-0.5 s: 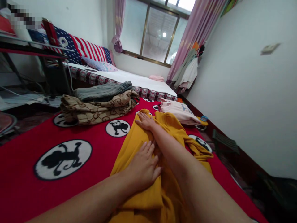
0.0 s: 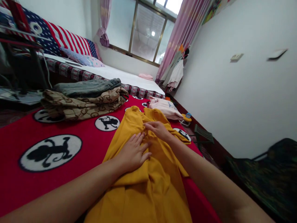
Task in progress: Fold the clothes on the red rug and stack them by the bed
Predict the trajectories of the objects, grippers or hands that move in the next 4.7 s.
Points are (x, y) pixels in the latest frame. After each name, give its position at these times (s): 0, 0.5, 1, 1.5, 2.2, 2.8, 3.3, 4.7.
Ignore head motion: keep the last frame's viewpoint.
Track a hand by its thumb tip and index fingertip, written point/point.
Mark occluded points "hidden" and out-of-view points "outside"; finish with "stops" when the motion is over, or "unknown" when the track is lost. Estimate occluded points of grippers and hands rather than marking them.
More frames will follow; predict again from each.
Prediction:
mustard yellow top: (145, 164) (146, 167) (143, 166) (142, 166) (138, 160) stops
left hand: (151, 153)/(152, 143) (150, 152)/(151, 141) (147, 149)/(155, 143) (147, 145)/(151, 141) (118, 146)/(119, 144) (108, 151)/(109, 153) (103, 144)/(101, 146) (136, 89)/(138, 91)
right hand: (147, 125)/(145, 126) (183, 160)/(188, 160) (172, 95)/(174, 83) (171, 162)/(169, 157) outside/(131, 192) outside outside (177, 178)/(173, 183)

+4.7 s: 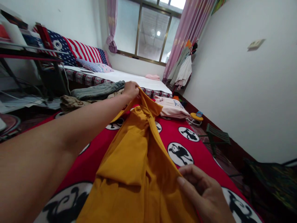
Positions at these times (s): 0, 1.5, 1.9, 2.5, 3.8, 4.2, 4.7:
mustard yellow top: (139, 158) (139, 143) (136, 144) (136, 156) (130, 161) (131, 154) (131, 154)
left hand: (138, 89)/(141, 91) (150, 136)/(149, 136) (149, 136)/(149, 135) (141, 127)/(145, 122) (139, 127)/(142, 123) (120, 116)/(116, 109) (114, 117)/(111, 111)
right hand: (175, 176)/(174, 181) (159, 106)/(160, 108) unknown

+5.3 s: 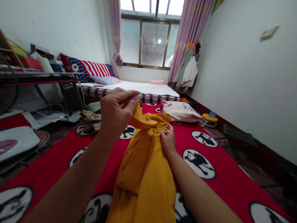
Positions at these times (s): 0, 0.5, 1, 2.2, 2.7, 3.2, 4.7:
left hand: (136, 97)/(139, 91) (122, 107)/(128, 97) unknown
right hand: (162, 130)/(166, 124) (161, 131)/(164, 125) (163, 128)/(164, 125) (158, 133)/(156, 129) (165, 124)/(163, 127) (170, 111)/(169, 113) (159, 140)/(154, 141)

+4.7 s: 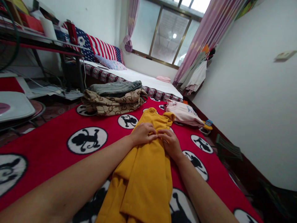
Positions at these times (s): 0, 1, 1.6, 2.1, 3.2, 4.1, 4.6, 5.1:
mustard yellow top: (145, 161) (145, 161) (148, 158) (160, 121) (155, 129) (156, 126) (165, 99) (176, 141)
left hand: (158, 137)/(157, 136) (139, 131)/(149, 129) (125, 179)/(135, 187) (156, 111)/(157, 100) (145, 121)/(143, 116) (140, 119)/(141, 117) unknown
right hand: (161, 137)/(156, 137) (171, 158)/(157, 149) (154, 190)/(145, 175) (175, 120)/(179, 114) (171, 132)/(171, 130) (155, 138)/(151, 127) (186, 88)/(185, 89) (199, 134)/(199, 132)

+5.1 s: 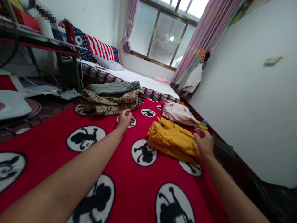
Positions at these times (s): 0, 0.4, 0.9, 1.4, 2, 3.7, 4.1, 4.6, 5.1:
mustard yellow top: (173, 140) (176, 139) (174, 140) (166, 134) (171, 139) (185, 109) (183, 111) stops
left hand: (131, 114)/(131, 111) (135, 116)/(135, 113) (157, 122)/(155, 116) (151, 116)/(151, 113) (165, 153)/(170, 137) (151, 124)/(149, 120) (151, 127)/(150, 121) (151, 128)/(151, 121) (150, 125)/(151, 120)
right hand: (194, 132)/(194, 130) (154, 145)/(155, 133) (155, 149)/(152, 139) (176, 136)/(175, 132) (187, 140)/(191, 144) (177, 107)/(179, 104) (161, 112)/(161, 109) (155, 114)/(156, 113) (153, 120)/(154, 116)

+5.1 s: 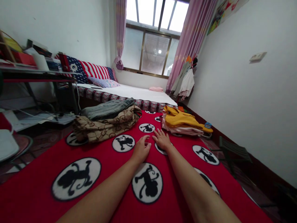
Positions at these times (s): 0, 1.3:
grey-green garment: (108, 109) (114, 107)
left hand: (150, 144)/(151, 137) (103, 112)/(96, 113)
right hand: (153, 136)/(154, 130) (157, 148)/(155, 147)

